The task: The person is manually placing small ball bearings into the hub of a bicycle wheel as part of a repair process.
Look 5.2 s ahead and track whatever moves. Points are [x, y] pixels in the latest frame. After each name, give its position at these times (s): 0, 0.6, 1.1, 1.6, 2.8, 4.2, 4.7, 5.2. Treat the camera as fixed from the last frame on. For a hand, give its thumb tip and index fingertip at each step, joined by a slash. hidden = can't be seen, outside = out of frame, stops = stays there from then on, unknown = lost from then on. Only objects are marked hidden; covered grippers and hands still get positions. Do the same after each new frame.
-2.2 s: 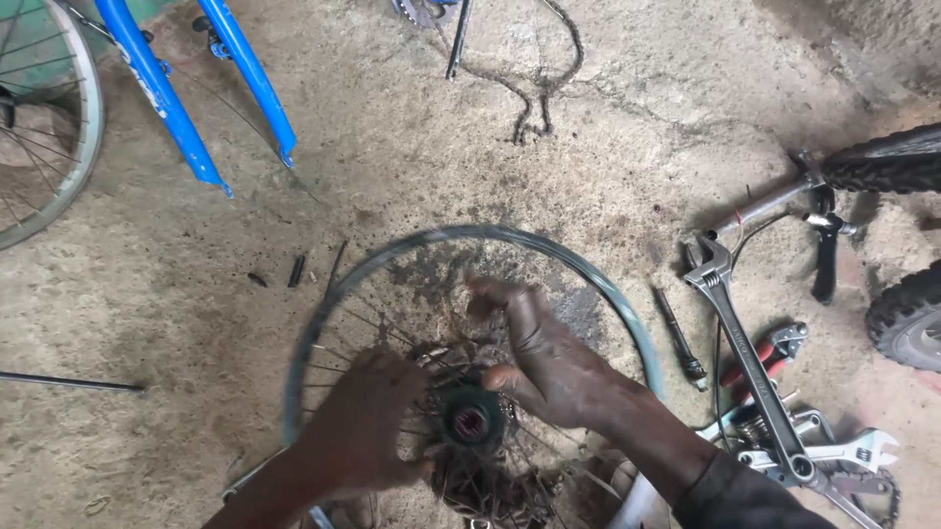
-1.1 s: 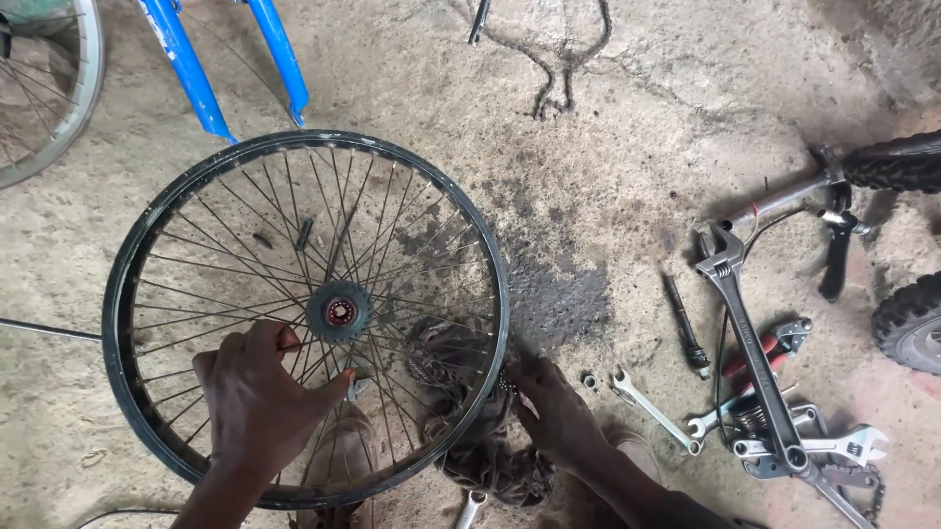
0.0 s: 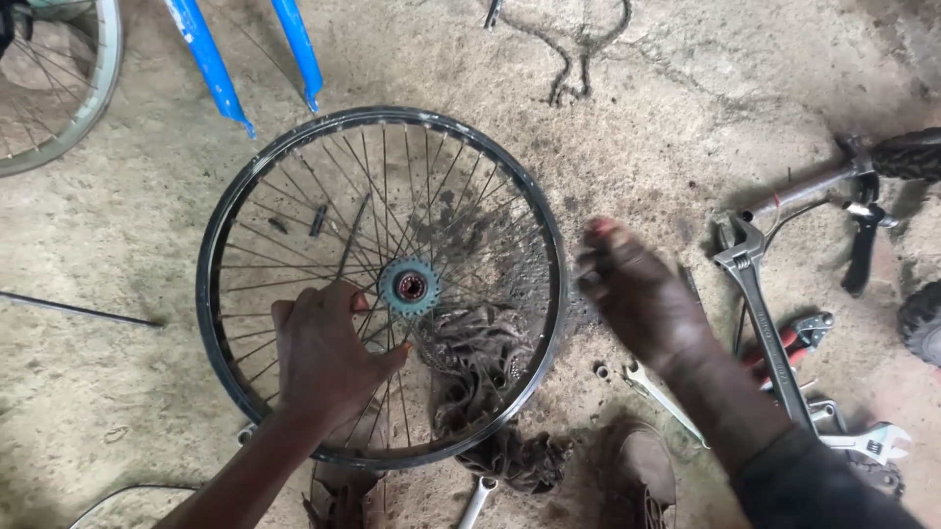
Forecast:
black-rimmed spoked bicycle wheel without tire: [398, 287] [423, 258] [453, 249] [484, 259] [491, 277] [490, 287] stops
left hand: [404, 347]/[363, 306] [422, 322]/[388, 283] [436, 316]/[412, 256] [470, 329]/[442, 272] [478, 348]/[447, 298] [472, 360]/[444, 303] [472, 360]/[444, 304] [476, 361]/[449, 309]
right hand: [613, 240]/[603, 232] [667, 243]/[663, 235] [612, 185]/[609, 178] [558, 317]/[552, 277] [517, 346]/[507, 294] [520, 356]/[509, 315] [530, 372]/[518, 329] [518, 361]/[512, 304]

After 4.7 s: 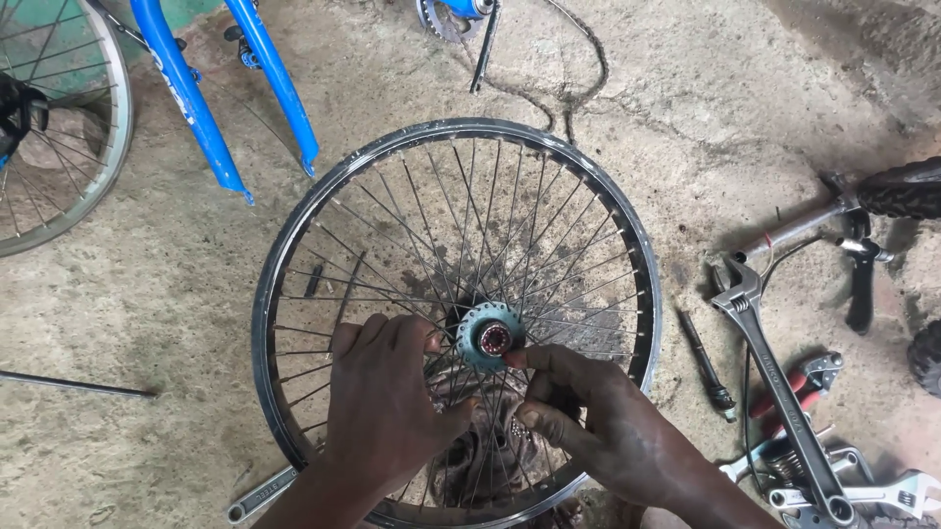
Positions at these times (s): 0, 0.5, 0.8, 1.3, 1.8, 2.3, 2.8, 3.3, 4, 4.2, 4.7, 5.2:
black-rimmed spoked bicycle wheel without tire: [476, 331] [482, 335] [481, 337] [481, 338] [479, 338] [478, 341] [476, 340] [469, 339] [333, 330] [295, 342] [312, 350] [335, 350]
left hand: [466, 406]/[435, 350] [470, 407]/[440, 355] [467, 410]/[436, 354] [470, 412]/[437, 359] [467, 410]/[435, 357] [469, 415]/[438, 357] [472, 412]/[435, 355] [470, 420]/[430, 359] [347, 397]/[303, 354] [315, 404]/[265, 375] [331, 412]/[283, 380] [345, 415]/[302, 376]
right hand: [522, 417]/[510, 373] [509, 407]/[502, 348] [503, 417]/[495, 351] [520, 415]/[513, 351] [511, 420]/[504, 368] [507, 428]/[494, 359] [507, 431]/[492, 356] [494, 445]/[481, 358] [543, 426]/[531, 398] [526, 462]/[509, 412] [521, 439]/[508, 407] [550, 402]/[544, 392]

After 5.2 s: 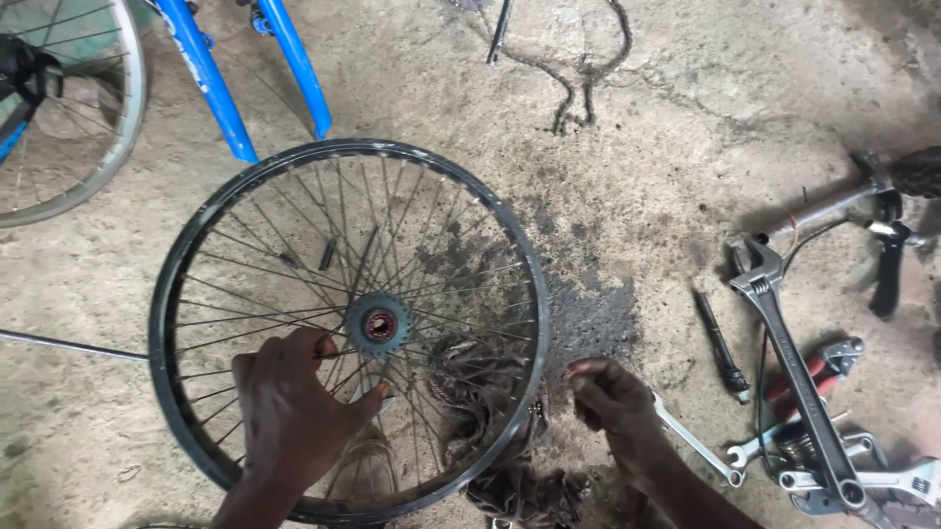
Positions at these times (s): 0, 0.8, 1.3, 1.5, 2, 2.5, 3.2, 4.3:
black-rimmed spoked bicycle wheel without tire: [366, 326] [475, 323] [476, 315] [489, 311] [459, 293] [471, 309] [462, 310] [460, 311]
left hand: [376, 390]/[334, 351] [471, 407]/[429, 356] [466, 397]/[425, 343] [436, 356]/[419, 330] [409, 353]/[480, 358] [421, 341]/[505, 370] [406, 337]/[492, 377] [408, 341]/[492, 378]
right hand: [579, 386]/[573, 376] [574, 408]/[583, 392] [611, 397]/[618, 382] [891, 326]/[881, 338] [620, 336]/[628, 307] [538, 387]/[533, 341] [546, 393]/[536, 365] [546, 406]/[522, 334]

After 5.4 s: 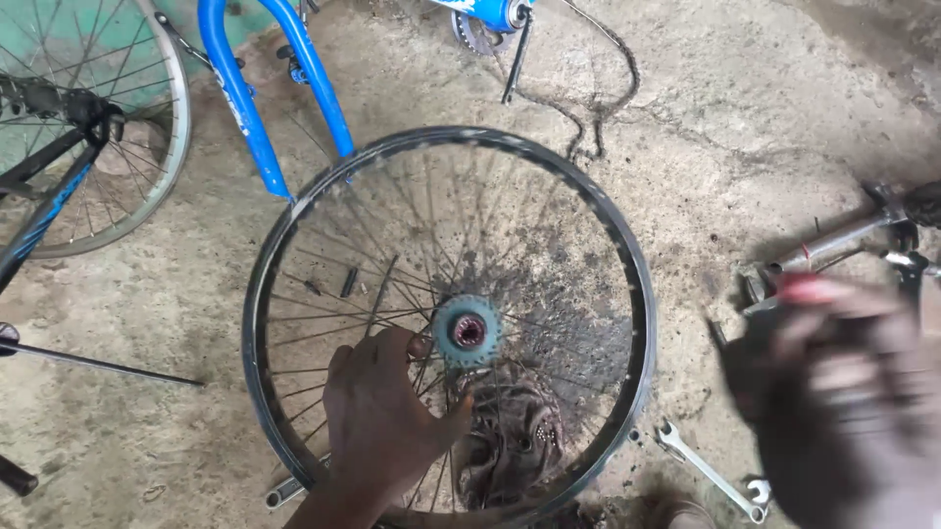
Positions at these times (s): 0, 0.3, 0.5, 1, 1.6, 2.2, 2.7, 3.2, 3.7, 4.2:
black-rimmed spoked bicycle wheel without tire: [459, 329] [503, 338] [513, 342] [517, 347] [517, 346] [514, 348] [512, 354] [506, 362] [508, 368] [509, 382]
left hand: [458, 397]/[421, 353] [498, 423]/[455, 366] [500, 428]/[457, 370] [509, 432]/[463, 378] [518, 430]/[467, 377] [510, 435]/[465, 377] [506, 443]/[464, 381] [499, 450]/[460, 383] [507, 451]/[464, 393] [518, 446]/[462, 407]
right hand: [832, 367]/[801, 303] [556, 438]/[543, 377] [555, 439]/[542, 374] [543, 447]/[529, 375] [547, 454]/[530, 378] [550, 445]/[524, 382] [544, 451]/[524, 391] [548, 467]/[526, 403] [556, 464]/[532, 385] [537, 475]/[526, 413]

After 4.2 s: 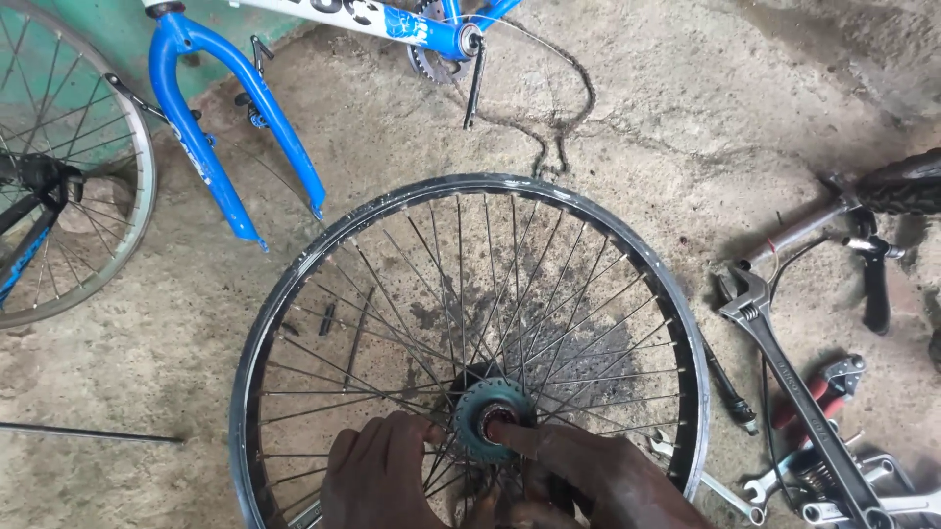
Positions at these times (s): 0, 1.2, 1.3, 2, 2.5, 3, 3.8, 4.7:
black-rimmed spoked bicycle wheel without tire: [482, 411] [481, 405] [481, 406] [479, 410] [477, 413] [470, 404] [462, 398] [469, 406]
left hand: [494, 478]/[436, 441] [483, 485]/[439, 433] [480, 488]/[437, 433] [489, 485]/[437, 439] [488, 487]/[436, 440] [471, 491]/[431, 426] [466, 480]/[421, 423] [470, 484]/[427, 435]
right hand: [509, 512]/[496, 446] [499, 507]/[492, 424] [499, 507]/[487, 424] [497, 521]/[492, 423] [500, 511]/[488, 436] [505, 512]/[490, 434] [507, 520]/[487, 450] [501, 505]/[493, 430]

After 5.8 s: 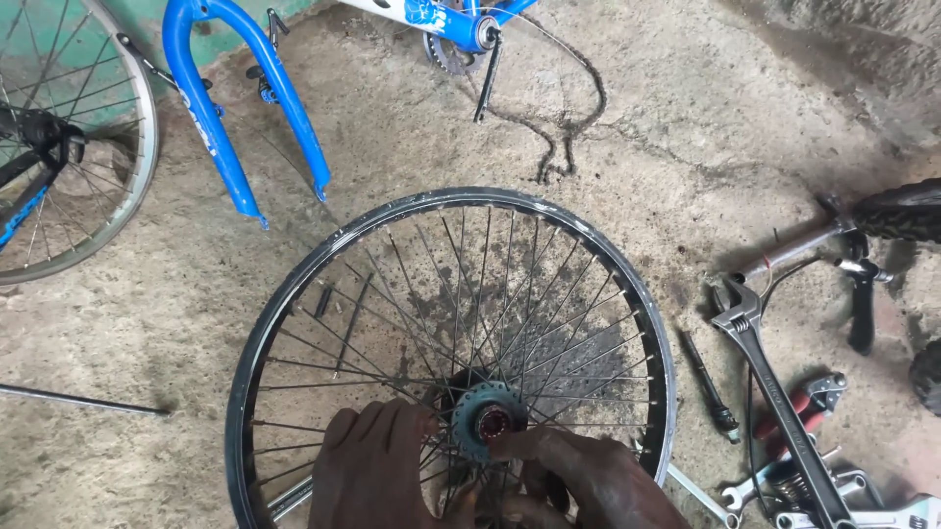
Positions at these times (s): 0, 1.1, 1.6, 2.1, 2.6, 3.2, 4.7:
black-rimmed spoked bicycle wheel without tire: [473, 414] [478, 420] [475, 419] [467, 417] [356, 405] [324, 404] [370, 402]
left hand: [463, 492]/[434, 431] [475, 485]/[436, 439] [456, 481]/[434, 437] [461, 487]/[426, 432] [367, 485]/[319, 429] [331, 473]/[284, 440] [381, 475]/[310, 458]
right hand: [505, 509]/[504, 463] [496, 511]/[493, 448] [496, 499]/[496, 442] [512, 506]/[506, 435] [624, 389]/[618, 360] [548, 482]/[521, 445] unknown

